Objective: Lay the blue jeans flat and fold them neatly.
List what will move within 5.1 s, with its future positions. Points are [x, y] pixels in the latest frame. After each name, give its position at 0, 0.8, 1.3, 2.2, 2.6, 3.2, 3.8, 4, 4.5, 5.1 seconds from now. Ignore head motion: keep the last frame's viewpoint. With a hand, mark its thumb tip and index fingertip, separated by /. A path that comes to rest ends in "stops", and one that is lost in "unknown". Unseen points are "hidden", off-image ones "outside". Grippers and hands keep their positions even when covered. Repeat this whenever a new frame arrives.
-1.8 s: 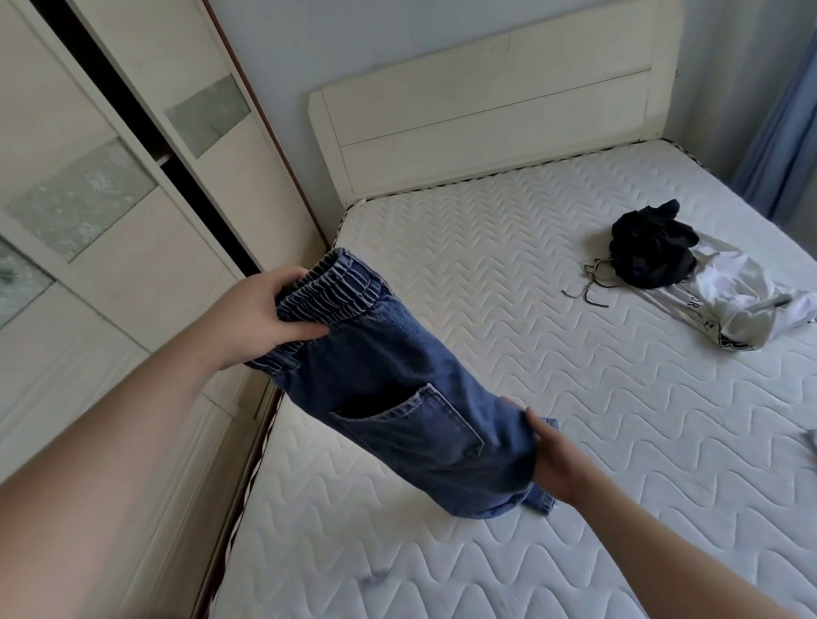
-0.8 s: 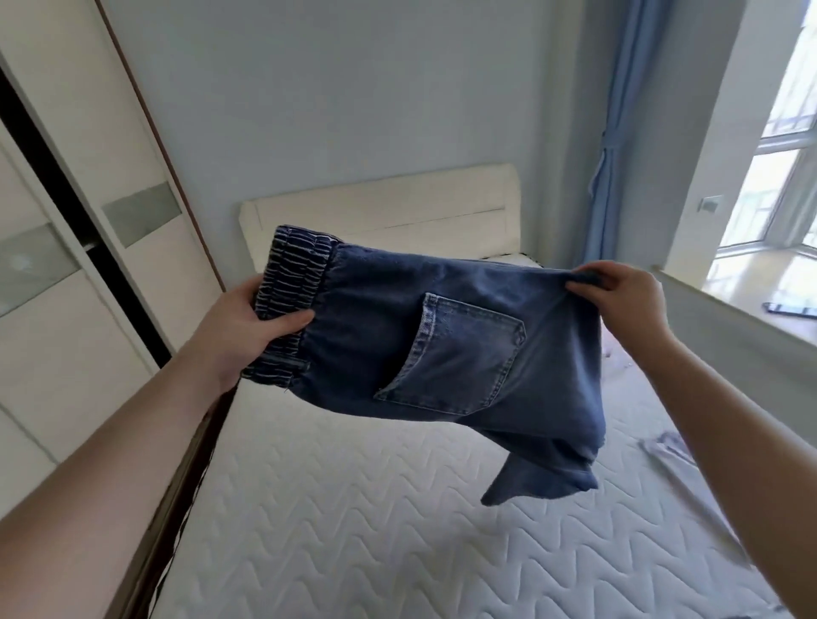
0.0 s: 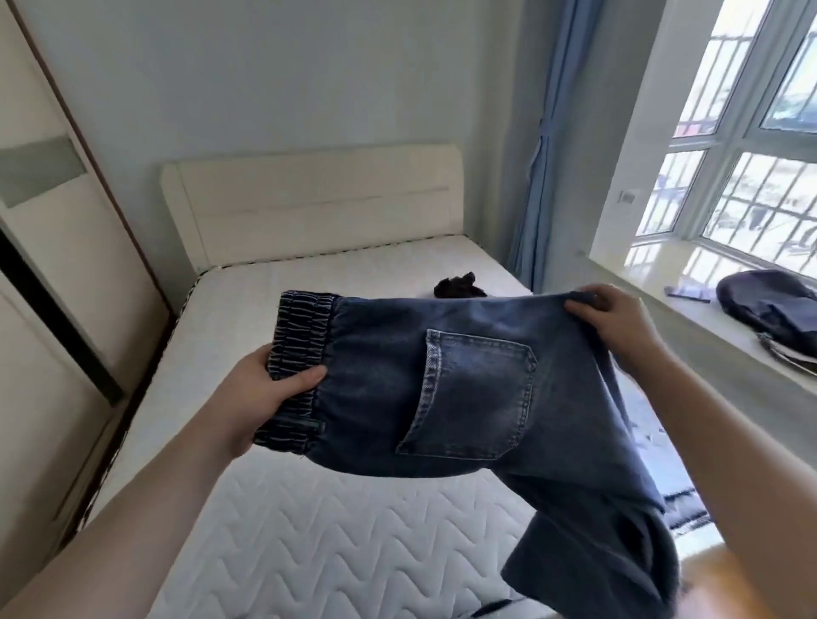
blue jeans: [517, 408] [379, 515] [298, 552] [292, 557] [309, 550] [309, 550] [309, 550] [309, 550] [317, 553] [326, 511]
left hand: [325, 372]/[316, 352] [208, 553]/[192, 547] [107, 602]/[98, 603] [108, 609]/[75, 603] outside/[222, 586] outside/[221, 598] [288, 601]/[297, 573] [331, 579]/[341, 550] [435, 575]/[442, 534] [415, 486]/[417, 485]
right hand: [565, 310]/[567, 301] [369, 443]/[371, 437] [284, 484]/[281, 484] [266, 498]/[271, 484] [262, 590]/[259, 570] [302, 605]/[289, 576] [357, 595]/[340, 556] [394, 591]/[384, 547] [490, 576]/[501, 546] [470, 466]/[467, 459]

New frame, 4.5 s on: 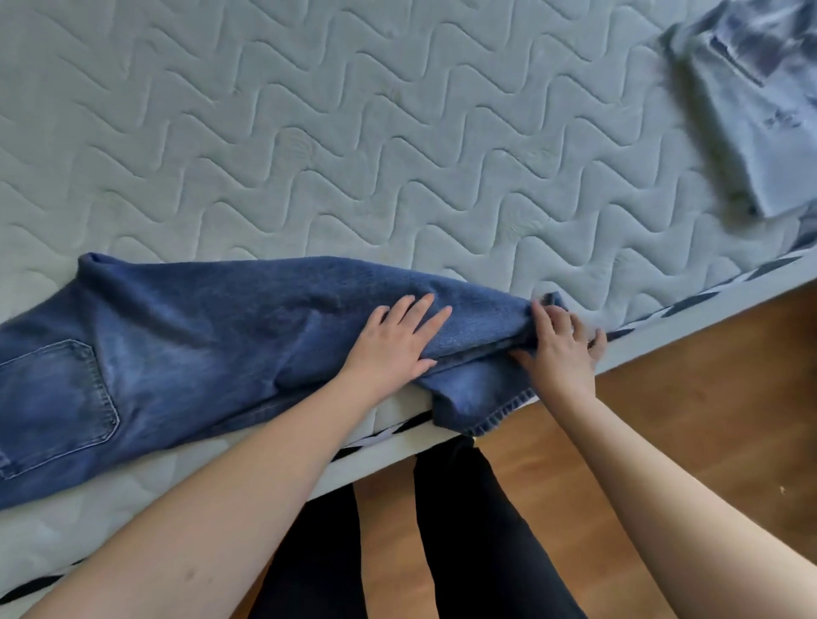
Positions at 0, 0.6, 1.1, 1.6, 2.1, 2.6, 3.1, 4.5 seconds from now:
blue jeans: [230, 351] [196, 325] [208, 340] [178, 330] [188, 351] [149, 342] [227, 310] [423, 259]
left hand: [432, 358]/[442, 302] [392, 247]/[397, 243] [415, 304]/[417, 303] [265, 220]/[303, 271] [92, 374]/[74, 357] [222, 302]/[227, 273] [383, 210]/[385, 219] [514, 142]/[509, 137]
right hand: [516, 347]/[536, 304] [528, 200]/[519, 180] [528, 290]/[523, 280] [292, 324]/[263, 319] [289, 336]/[277, 303] [353, 281]/[351, 248] [485, 201]/[491, 184] [541, 235]/[569, 241]

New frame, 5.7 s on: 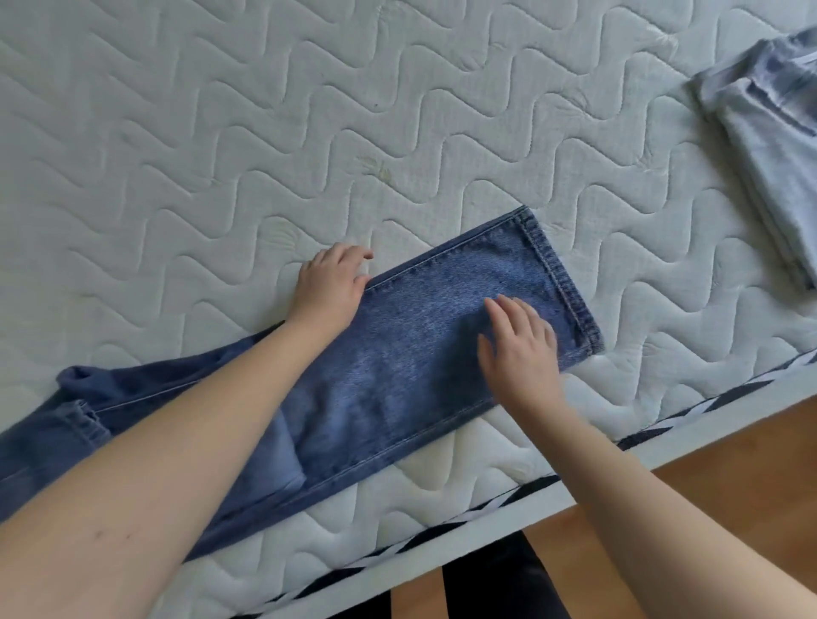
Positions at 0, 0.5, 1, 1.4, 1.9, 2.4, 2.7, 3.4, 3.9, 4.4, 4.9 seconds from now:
blue jeans: [319, 396] [319, 396] [185, 459] [162, 469] [210, 456] [353, 394] [415, 358] [437, 356] [339, 393] stops
left hand: [361, 274]/[366, 255] [153, 377]/[148, 363] [69, 464]/[58, 469] [54, 469]/outside [206, 385]/[219, 366] [464, 252]/[454, 235] [534, 226]/[517, 220] [543, 231]/[545, 207] [511, 232]/[519, 210] [315, 402]/[288, 363] [147, 414]/[125, 380]
right hand: [485, 339]/[494, 304] [300, 400]/[289, 365] [104, 543]/[141, 492] [120, 508]/[119, 524] [314, 412]/[310, 423] [543, 325]/[539, 329] [581, 330]/[584, 339] [588, 337]/[623, 341] [575, 341]/[591, 296] [359, 372]/[358, 332] [275, 359]/[278, 317]

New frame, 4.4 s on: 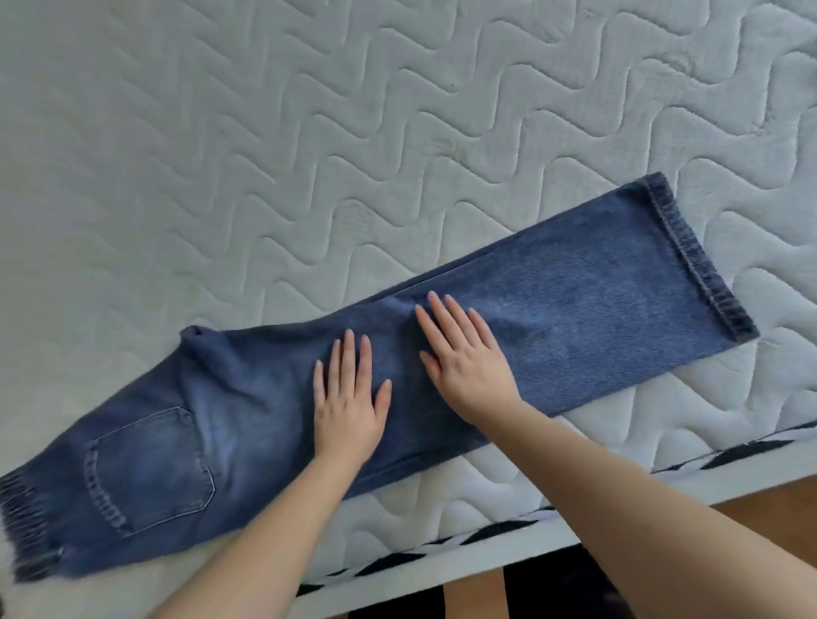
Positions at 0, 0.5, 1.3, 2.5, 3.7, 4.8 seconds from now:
blue jeans: [389, 383] [389, 383] [386, 390] [360, 405] [319, 412] [390, 379]
left hand: [382, 381]/[357, 341] [229, 380]/[212, 347] [202, 383]/[199, 374] [202, 392]/[192, 373] [222, 415]/[213, 376] [501, 312]/[484, 280]
right hand: [428, 353]/[428, 314] [346, 335]/[351, 294] [307, 333]/[306, 306] [228, 389]/[222, 353] [390, 320]/[405, 273] [675, 263]/[703, 247]

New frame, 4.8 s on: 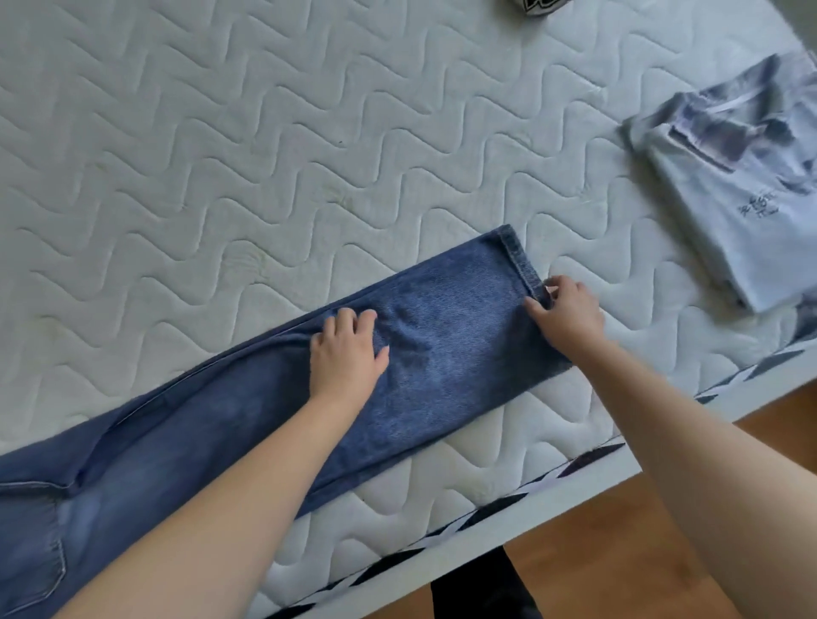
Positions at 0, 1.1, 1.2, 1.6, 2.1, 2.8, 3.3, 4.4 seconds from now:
blue jeans: [274, 421] [84, 514] [79, 520] [84, 514] [108, 504] [111, 501] [101, 509] [98, 508]
left hand: [383, 347]/[367, 318] [163, 410]/[158, 379] [148, 423]/[146, 392] [117, 439]/[137, 416] [147, 405]/[141, 411] [138, 451]/[128, 465] [109, 490]/[95, 498] [132, 480]/[88, 446]
right hand: [524, 298]/[547, 284] [199, 401]/[190, 359] [171, 423]/[166, 371] [145, 461]/[151, 398] [146, 494]/[154, 430] [237, 485]/[237, 440] [218, 492]/[214, 439] [303, 381]/[328, 373]

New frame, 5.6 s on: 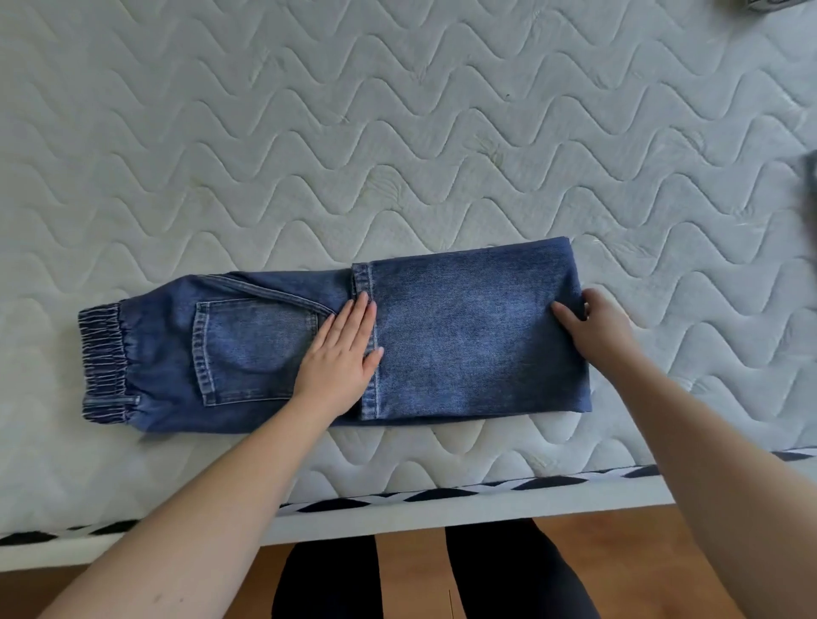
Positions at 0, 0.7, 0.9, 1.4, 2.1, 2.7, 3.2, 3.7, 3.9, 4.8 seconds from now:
blue jeans: [351, 345] [344, 344] [358, 343] [350, 345] [438, 336] [485, 323] [470, 332] [460, 332] [459, 332] [470, 332]
left hand: [375, 347]/[365, 304] [261, 319]/[246, 286] [179, 350]/[133, 320] [127, 350]/[129, 361] [394, 319]/[392, 299] [542, 288]/[536, 299] [375, 301]/[342, 314] [360, 327]/[357, 317] [362, 301]/[339, 295] [453, 296]/[445, 272]
right hand: [553, 306]/[569, 314] [549, 294]/[552, 293] [569, 327]/[580, 314] [555, 339]/[573, 361] [559, 351]/[575, 354] [625, 292]/[596, 296] [549, 305]/[545, 301] [542, 318]/[550, 313] [540, 317]/[560, 309] [559, 335]/[545, 316]

